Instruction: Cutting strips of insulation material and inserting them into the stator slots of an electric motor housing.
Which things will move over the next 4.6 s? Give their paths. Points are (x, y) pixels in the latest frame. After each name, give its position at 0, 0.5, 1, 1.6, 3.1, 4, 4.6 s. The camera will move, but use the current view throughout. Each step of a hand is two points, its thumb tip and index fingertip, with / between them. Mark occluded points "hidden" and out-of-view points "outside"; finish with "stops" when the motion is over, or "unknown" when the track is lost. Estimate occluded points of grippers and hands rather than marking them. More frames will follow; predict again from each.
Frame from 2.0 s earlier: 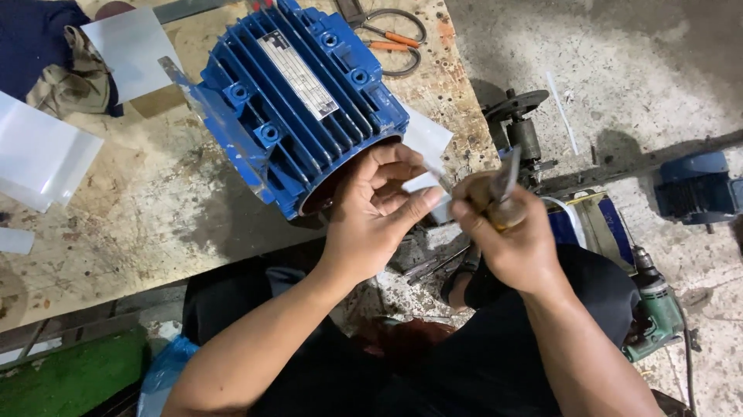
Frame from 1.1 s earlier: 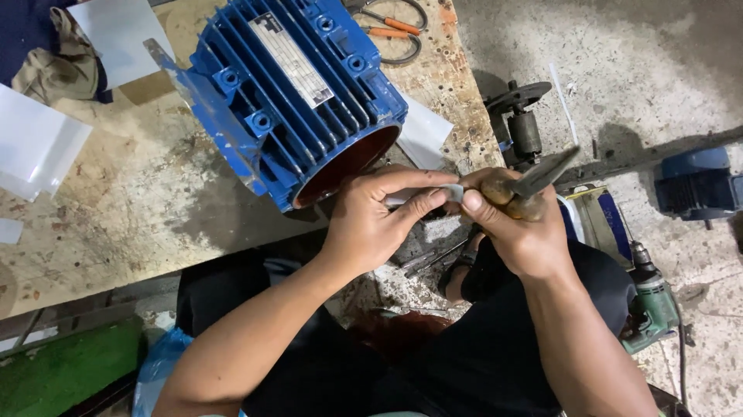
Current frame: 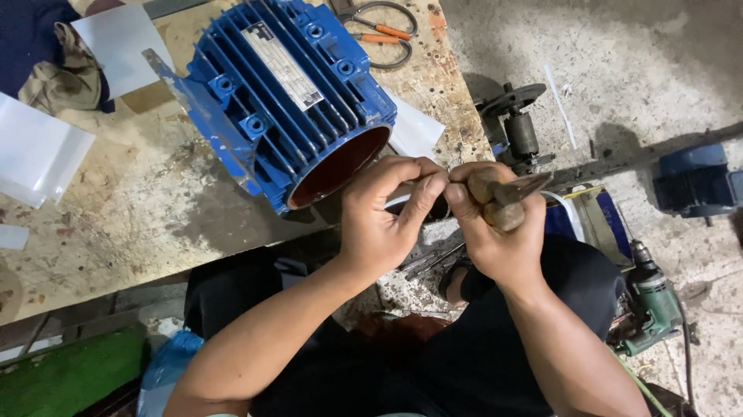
yellow-handled long-nose pliers: (502, 199) (490, 195) (489, 203) (472, 207) (476, 145) (432, 117) (432, 117)
white insulation strip: (420, 193) (419, 189) (415, 185) (406, 181) (409, 166) (425, 187) (430, 184)
left hand: (441, 180)/(440, 172) (439, 178)/(437, 171) (420, 173)/(424, 166) (425, 179)/(429, 168) (404, 167)/(418, 149) (403, 172)/(425, 153) (425, 190)/(427, 170)
right hand: (449, 177)/(462, 198) (450, 172)/(469, 207) (433, 194)/(451, 202) (449, 204)/(453, 214) (465, 180)/(489, 119) (438, 177)/(445, 163) (435, 177)/(448, 160)

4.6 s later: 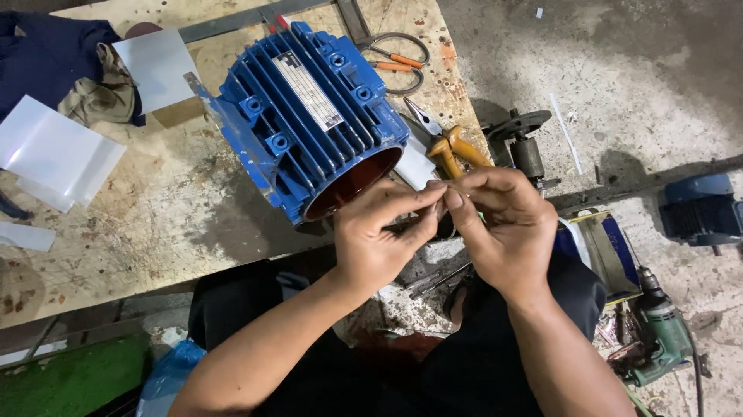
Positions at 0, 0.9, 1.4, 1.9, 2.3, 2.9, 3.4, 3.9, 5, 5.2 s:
white insulation strip: (441, 203) (430, 187) (443, 190) (431, 209) (443, 213) (437, 200) (431, 188) (429, 203) hidden hidden
left hand: (436, 208)/(439, 190) (427, 193)/(431, 167) (435, 203)/(434, 173) (428, 204)/(428, 188) (436, 209)/(441, 189) (438, 202)/(448, 184) (429, 194)/(427, 170) (414, 213)/(422, 195) (239, 150)/(163, 89) (244, 149)/(168, 86)
right hand: (445, 196)/(458, 180) (450, 192)/(444, 163) (453, 185)/(458, 172) (435, 195)/(441, 186) (451, 191)/(445, 180) (461, 181)/(439, 171) (422, 205)/(430, 181) (427, 217)/(435, 193) (345, 191)/(342, 174) (341, 192)/(343, 172)

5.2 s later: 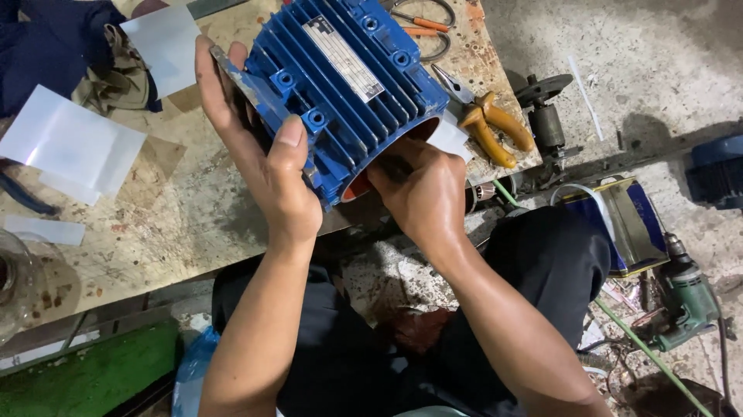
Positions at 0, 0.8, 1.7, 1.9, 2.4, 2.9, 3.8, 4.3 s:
white insulation strip: hidden hidden hidden hidden hidden hidden (480, 145) (483, 161)
left hand: (286, 125)/(201, 59) (287, 126)/(206, 55) (288, 124)/(209, 48) (289, 122)/(213, 49) (288, 125)/(209, 47) (426, 256)/(433, 242) (481, 166)/(461, 108) (478, 163)/(483, 155)
right hand: (376, 169)/(376, 147) (373, 176)/(364, 171) (376, 177)/(377, 165) (374, 160)/(382, 156) (368, 145)/(381, 138) (448, 143)/(465, 115) (493, 159)/(505, 158) (511, 160)/(515, 138)

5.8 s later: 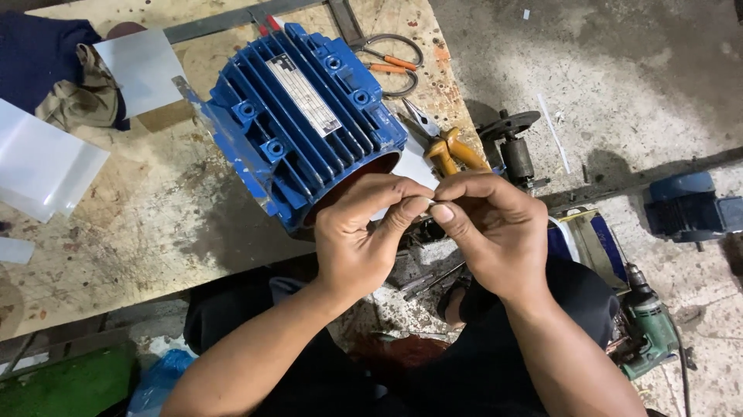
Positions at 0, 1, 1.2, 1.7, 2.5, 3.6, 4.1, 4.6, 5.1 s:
yellow-handled long-nose pliers: (441, 141) (444, 145) (463, 140) (473, 224) (472, 233) (504, 205) (506, 192) (502, 204) (486, 210)
white insulation strip: (425, 203) (405, 206) (402, 206) (397, 199) (401, 208) (435, 197) (423, 210) (413, 207) (406, 204)
left hand: (423, 201)/(430, 194) (420, 205)/(424, 187) (421, 205)/(426, 184) (411, 200)/(420, 186) (427, 210)/(432, 191) (431, 199)/(412, 179) (440, 210)/(448, 199) (434, 206)/(438, 190) (431, 194)/(431, 187)
right hand: (436, 202)/(440, 196) (443, 173)/(461, 120) (464, 163)/(475, 115) (455, 242)/(440, 214) (446, 250)/(455, 211) (449, 226)/(458, 217) (465, 198)/(464, 215) (444, 200)/(454, 204) (444, 196)/(450, 206)

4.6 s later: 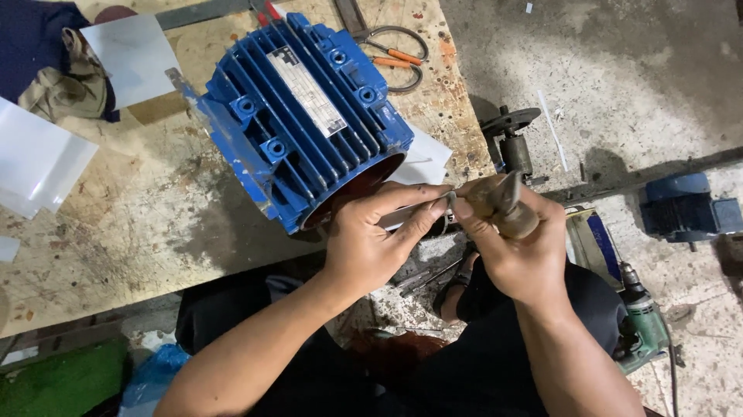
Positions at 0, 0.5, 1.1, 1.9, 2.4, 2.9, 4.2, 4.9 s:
yellow-handled long-nose pliers: (511, 208) (498, 215) (496, 212) (472, 227) (476, 222) (482, 186) (439, 153) (439, 153)
white insulation strip: (418, 210) (411, 207) (405, 207) (406, 197) (412, 205) (429, 189) (438, 210) (431, 204)
left hand: (441, 209)/(445, 193) (438, 197)/(438, 190) (439, 197)/(438, 204) (437, 197)/(440, 187) (451, 201)/(451, 184) (418, 182)/(427, 161) (445, 206)/(448, 193) (433, 210)/(447, 201)
right hand: (450, 202)/(460, 207) (451, 199)/(457, 210) (442, 212)/(451, 218) (458, 244)/(450, 231) (440, 213)/(454, 193) (472, 193)/(484, 149) (448, 193)/(454, 188) (455, 191)/(437, 184)

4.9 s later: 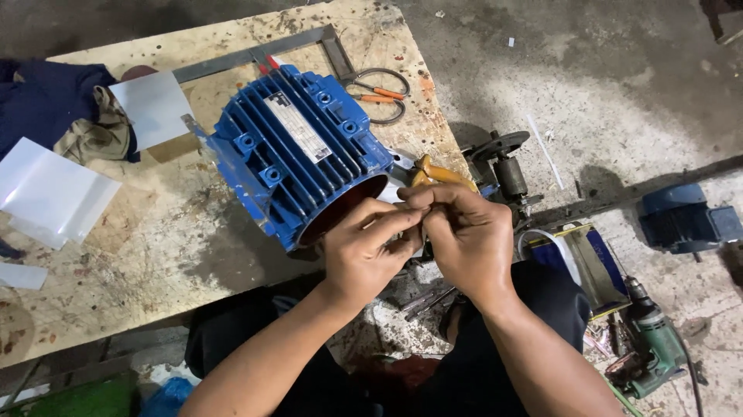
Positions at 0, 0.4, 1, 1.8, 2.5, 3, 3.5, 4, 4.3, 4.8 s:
white insulation strip: (408, 215) (404, 212) (415, 222) (413, 220) (412, 219) (407, 234) hidden hidden hidden hidden
left hand: (414, 222)/(423, 212) (398, 212)/(395, 192) (417, 218)/(421, 202) (426, 223)/(433, 215) (407, 222)/(403, 194) (404, 241)/(404, 222) (302, 265)/(288, 254) (271, 192)/(231, 152) (276, 189)/(281, 157) (272, 191)/(285, 163)
right hand: (432, 204)/(415, 198) (413, 216)/(414, 184) (422, 209)/(429, 202) (443, 207)/(420, 200) (402, 229)/(405, 211) (401, 250)/(409, 225) (348, 225)/(349, 213) (339, 205)/(339, 202) (339, 209)/(339, 197) (333, 214)/(338, 205)

